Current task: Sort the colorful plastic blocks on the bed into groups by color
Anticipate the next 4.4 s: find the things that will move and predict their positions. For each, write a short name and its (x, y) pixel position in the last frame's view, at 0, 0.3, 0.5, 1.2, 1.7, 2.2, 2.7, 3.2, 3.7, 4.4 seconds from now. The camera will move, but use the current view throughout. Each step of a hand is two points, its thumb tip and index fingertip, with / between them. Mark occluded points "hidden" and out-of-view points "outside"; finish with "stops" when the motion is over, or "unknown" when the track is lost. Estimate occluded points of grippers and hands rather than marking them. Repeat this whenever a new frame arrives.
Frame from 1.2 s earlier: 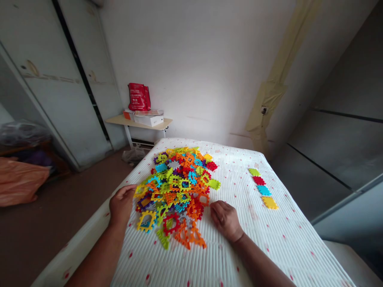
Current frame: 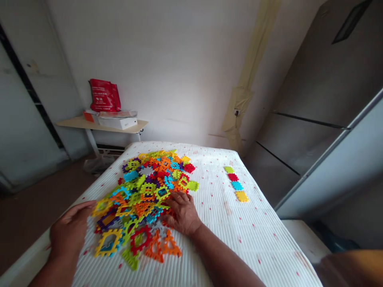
right hand: (163, 218)/(164, 202) (166, 216)/(167, 200) (170, 211)/(171, 199) (166, 217)/(168, 201) (168, 216)/(168, 201) (175, 210)/(176, 198) (183, 188)/(180, 186) (167, 189)/(165, 183) (166, 190)/(166, 178) (181, 185)/(180, 172)

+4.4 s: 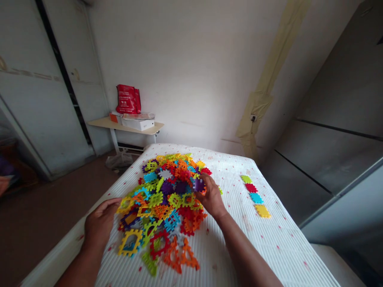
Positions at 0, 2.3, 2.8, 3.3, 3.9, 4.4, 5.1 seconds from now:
purple square block: (199, 186) (273, 227) stops
pile of colorful plastic blocks: (165, 199) (165, 199) (165, 199) (165, 199) (163, 206) stops
right hand: (199, 192)/(199, 178) (272, 231)/(273, 223) (232, 212)/(234, 200) (197, 184)/(198, 180) (185, 191)/(187, 182) (168, 212)/(167, 194) (206, 185)/(204, 186)

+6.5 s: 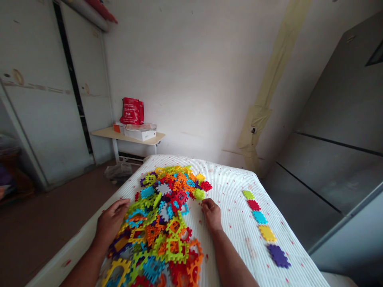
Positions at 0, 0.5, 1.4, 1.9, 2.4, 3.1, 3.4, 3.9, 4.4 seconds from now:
red square block: (206, 187) (206, 187) (203, 185) (199, 194) (197, 201) (196, 202) (196, 202) (196, 203) (193, 204)
left hand: (127, 204)/(128, 203) (140, 193)/(141, 191) (144, 198)/(146, 191) (145, 197)/(146, 192) (146, 199)/(146, 193) (145, 199)/(145, 193) (145, 199)/(145, 193) (144, 199)/(146, 193) (147, 199)/(148, 192)
right hand: (204, 204)/(201, 204) (203, 205)/(200, 205) (201, 187)/(204, 183) (195, 199)/(199, 190) (191, 207)/(196, 193) (197, 208)/(199, 196) (198, 208)/(199, 195) (197, 206)/(199, 197) (192, 207)/(192, 198)

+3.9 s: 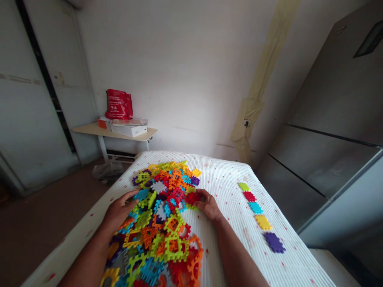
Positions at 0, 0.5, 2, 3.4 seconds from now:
left hand: (138, 199)/(139, 192) (141, 199)/(142, 190) (161, 172)/(161, 170) (165, 198)/(166, 193)

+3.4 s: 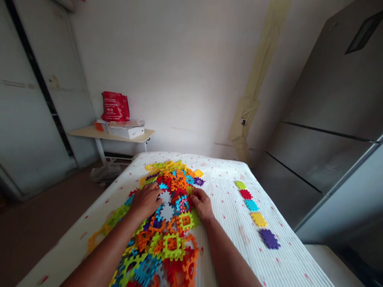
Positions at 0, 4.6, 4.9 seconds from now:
yellow square block: (198, 173) (259, 218) (258, 218)
pile of colorful plastic blocks: (159, 221) (152, 225) (152, 225)
right hand: (193, 196)/(192, 193) (258, 222)/(260, 215) (257, 218)/(260, 210)

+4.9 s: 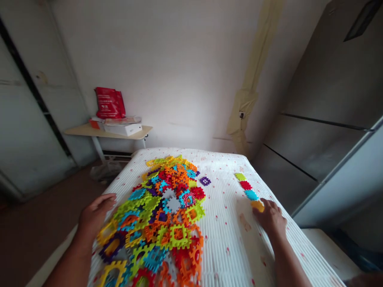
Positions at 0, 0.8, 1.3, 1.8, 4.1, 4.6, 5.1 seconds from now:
lime green square block: (150, 207) (150, 207) (150, 207) (167, 202) (239, 175) (239, 176) hidden
left hand: (113, 198)/(114, 197) (154, 209)/(156, 205) (153, 203)/(156, 205) (166, 202)/(164, 201) unknown
right hand: (256, 207)/(259, 199) (199, 200)/(195, 198) (200, 200)/(197, 200) (173, 217)/(182, 193) (241, 177)/(243, 175) (240, 178)/(243, 176) (229, 177)/(230, 173)

